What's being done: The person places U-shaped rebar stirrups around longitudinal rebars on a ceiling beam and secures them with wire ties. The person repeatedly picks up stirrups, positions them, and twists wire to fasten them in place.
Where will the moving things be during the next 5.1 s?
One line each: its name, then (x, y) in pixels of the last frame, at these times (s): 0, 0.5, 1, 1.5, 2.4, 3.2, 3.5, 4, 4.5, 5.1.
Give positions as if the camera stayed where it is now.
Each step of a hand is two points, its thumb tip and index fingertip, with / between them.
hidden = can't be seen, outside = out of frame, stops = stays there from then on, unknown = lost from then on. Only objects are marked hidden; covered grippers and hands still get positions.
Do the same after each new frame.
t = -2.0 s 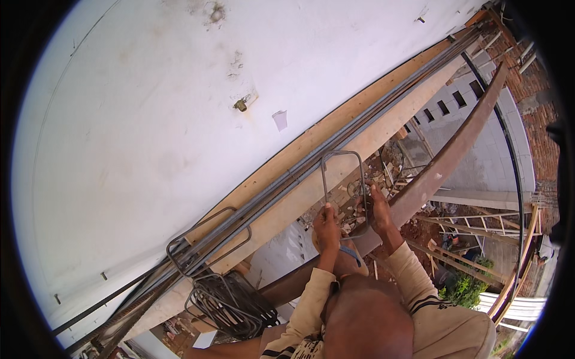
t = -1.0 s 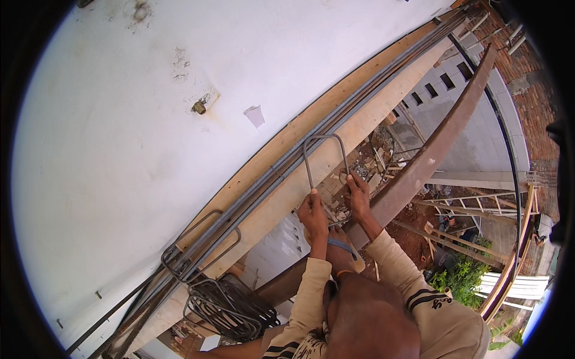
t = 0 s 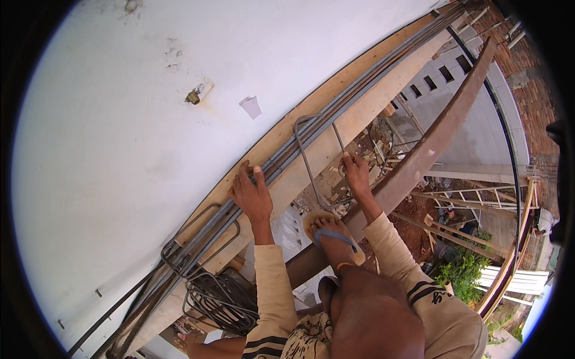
rectangular steel rebar stirrup: (323, 162) (317, 159) (318, 154) (328, 148) (227, 213) (204, 235) stops
rectangular steel rebar stirrup: hidden hidden hidden hidden hidden hidden (221, 305) (208, 315) (285, 219) (319, 177)
left hand: (257, 167)/(248, 164) (252, 169)/(249, 168) (257, 169)/(251, 168) (287, 134)/(279, 130) (210, 243)/(204, 244) (200, 303)/(188, 307) (194, 311)/(192, 313) (173, 326)/(180, 324) (241, 220)/(247, 219) (306, 150)/(297, 149)
right hand: (345, 154)/(342, 166) (339, 154)/(335, 165) (339, 144)/(337, 158) (351, 177)/(350, 168) (296, 173)/(296, 162) (258, 246)/(256, 242) (254, 297)/(254, 291) (257, 302)/(245, 299) (305, 225)/(307, 219) (347, 140)/(337, 147)

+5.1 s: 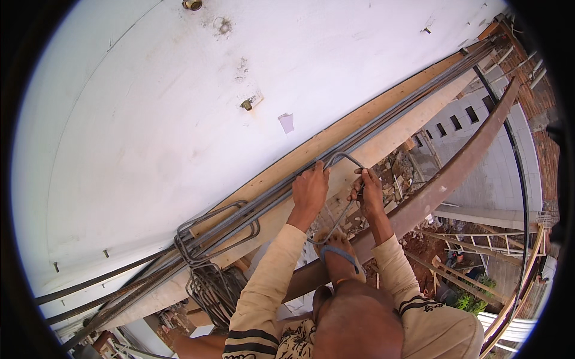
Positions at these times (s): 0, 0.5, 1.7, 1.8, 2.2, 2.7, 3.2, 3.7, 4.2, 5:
rectangular steel rebar stirrup: (335, 197) (348, 198) (358, 195) (358, 196) (362, 194) (360, 194) (362, 190) (367, 179) (365, 179) (363, 171)
bundle of long steel rebars: (293, 185) (293, 185) (293, 185) (293, 185) (293, 185) (293, 185) (293, 185) (293, 185) (300, 176) (305, 174)
left hand: (327, 170)/(320, 169) (341, 171)/(331, 172) (349, 167)/(341, 169) (349, 167)/(341, 168) (349, 167)/(344, 168) (349, 168)/(345, 167) (351, 168)/(346, 169) (347, 166)/(341, 169) (297, 172)/(287, 173) (296, 170)/(287, 175)
right hand: (366, 167)/(356, 172) (370, 157)/(367, 171) (362, 159)/(368, 152) (361, 160)/(368, 154) (359, 154)/(372, 157) (375, 165)/(376, 167) (380, 182)/(376, 175) (383, 166)/(381, 168) (380, 165)/(383, 173) (379, 151)/(383, 156)

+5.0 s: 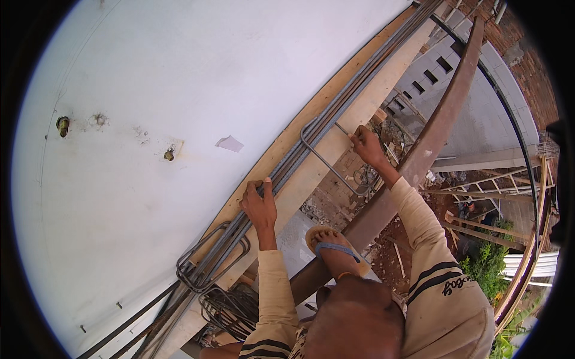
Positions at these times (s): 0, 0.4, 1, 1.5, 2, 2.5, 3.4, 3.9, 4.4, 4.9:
rectangular steel rebar stirrup: (339, 158) (323, 162) (278, 172) (270, 188) (288, 188) (273, 196) (254, 210) (246, 216) (250, 212) (240, 222)
bundle of long steel rebars: (271, 183) (274, 183) (244, 212) (244, 212) (244, 212) (244, 212) (244, 212) (244, 212) (244, 212) (262, 197)
left hand: (267, 179)/(261, 185) (266, 180)/(262, 185) (251, 201)/(252, 197) (256, 210)/(258, 210) (299, 220)/(298, 223) (240, 225)/(262, 212) (223, 224)/(225, 228) (212, 239)/(210, 242) (220, 245)/(222, 236) (219, 243)/(220, 234)
right hand: (349, 132)/(355, 137) (341, 148)/(344, 156) (297, 176)/(295, 182) (294, 191)/(289, 195) (314, 187)/(303, 190) (295, 191)/(287, 195) (299, 182)/(297, 181) (287, 189)/(286, 184) (290, 195)/(290, 182) (310, 155)/(287, 150)

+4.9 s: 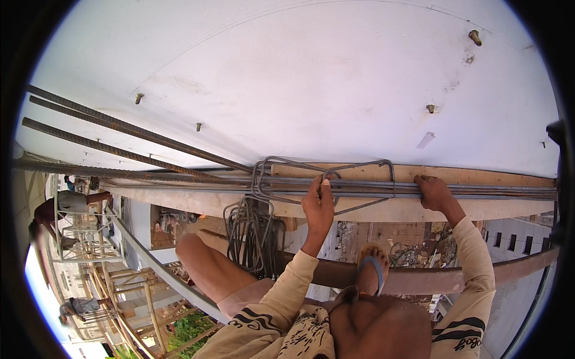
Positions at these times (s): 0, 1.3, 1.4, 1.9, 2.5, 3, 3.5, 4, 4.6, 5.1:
rectangular steel rebar stirrup: (358, 187) (376, 197) (356, 197) (321, 184) stops
rectangular steel rebar stirrup: hidden hidden hidden hidden hidden (262, 231) (272, 234) (270, 230) (277, 227) (281, 218)
rectangular steel rebar stirrup: hidden hidden hidden hidden hidden (247, 238) (257, 246) (255, 243) (259, 230) (266, 223)
left hand: (326, 181)/(330, 177) (338, 186)/(338, 182) (322, 182)/(320, 179) (287, 166)/(282, 164) (240, 226)/(235, 223) (236, 230)/(233, 225) (237, 228)/(239, 228) (235, 228)/(230, 228) (232, 213)/(237, 210) (231, 210)/(236, 202)
right hand: (426, 199)/(418, 179) (424, 199)/(416, 182) (424, 200)/(418, 184) (426, 199)/(418, 183) (347, 228)/(347, 222) (273, 217)/(272, 224) (290, 214)/(283, 222) (289, 205)/(283, 223) (299, 191)/(295, 213) (305, 182)/(305, 207)

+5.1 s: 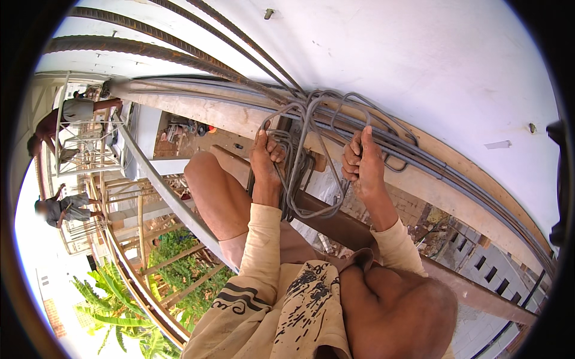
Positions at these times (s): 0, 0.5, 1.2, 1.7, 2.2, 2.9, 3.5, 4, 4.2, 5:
rectangular steel rebar stirrup: (329, 157) (329, 191) (378, 194) (382, 195) (388, 196) (399, 219) (390, 203) (422, 206) (433, 207) (435, 226)
rectangular steel rebar stirrup: (298, 156) (306, 151) (275, 159) (280, 163) (278, 161) (273, 164) (273, 164) hidden hidden hidden
left hand: (263, 130)/(270, 123) (271, 130)/(279, 124) (251, 134)/(251, 129) (257, 141)/(252, 134) (264, 135)/(253, 126) (388, 196)/(393, 211) (402, 177)/(403, 189) (463, 196)/(454, 195) (456, 180)/(456, 172) (452, 197)/(450, 191)
right hand: (371, 126)/(359, 154) (375, 184)/(364, 200) (423, 172)/(411, 191) (428, 177)/(417, 194) (430, 180)/(418, 197) (427, 200)/(413, 213) (479, 214)/(454, 223) (468, 213)/(452, 226) (469, 212)/(449, 216) (466, 229)/(464, 221)

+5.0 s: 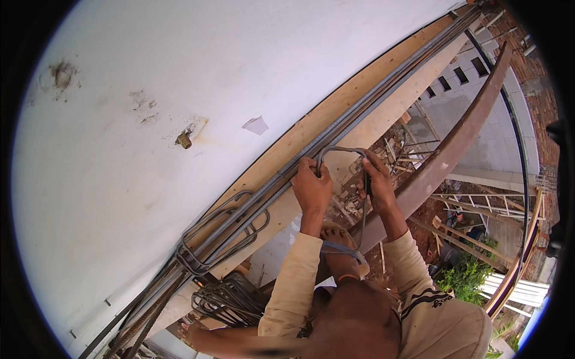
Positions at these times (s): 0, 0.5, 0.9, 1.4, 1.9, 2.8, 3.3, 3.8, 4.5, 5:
rectangular steel rebar stirrup: (343, 199) (346, 198) (349, 194) (350, 192) (350, 192) (353, 194) (350, 191) (350, 187) (333, 176) (325, 167)
left hand: (323, 165)/(316, 165) (329, 167)/(320, 169) (328, 167)/(323, 170) (329, 169)/(326, 175) (331, 168)/(327, 176) (329, 167)/(328, 175) (316, 163)/(323, 171) (277, 191)/(269, 188) (268, 187)/(260, 183) (290, 153)/(286, 155)
right hand: (366, 159)/(359, 153) (364, 158)/(359, 157) (350, 153)/(353, 147) (339, 153)/(350, 145) (336, 153)/(347, 149) (332, 153)/(346, 150) (345, 160)/(354, 142) (377, 192)/(369, 185) (358, 172)/(348, 168) (354, 172)/(354, 173)

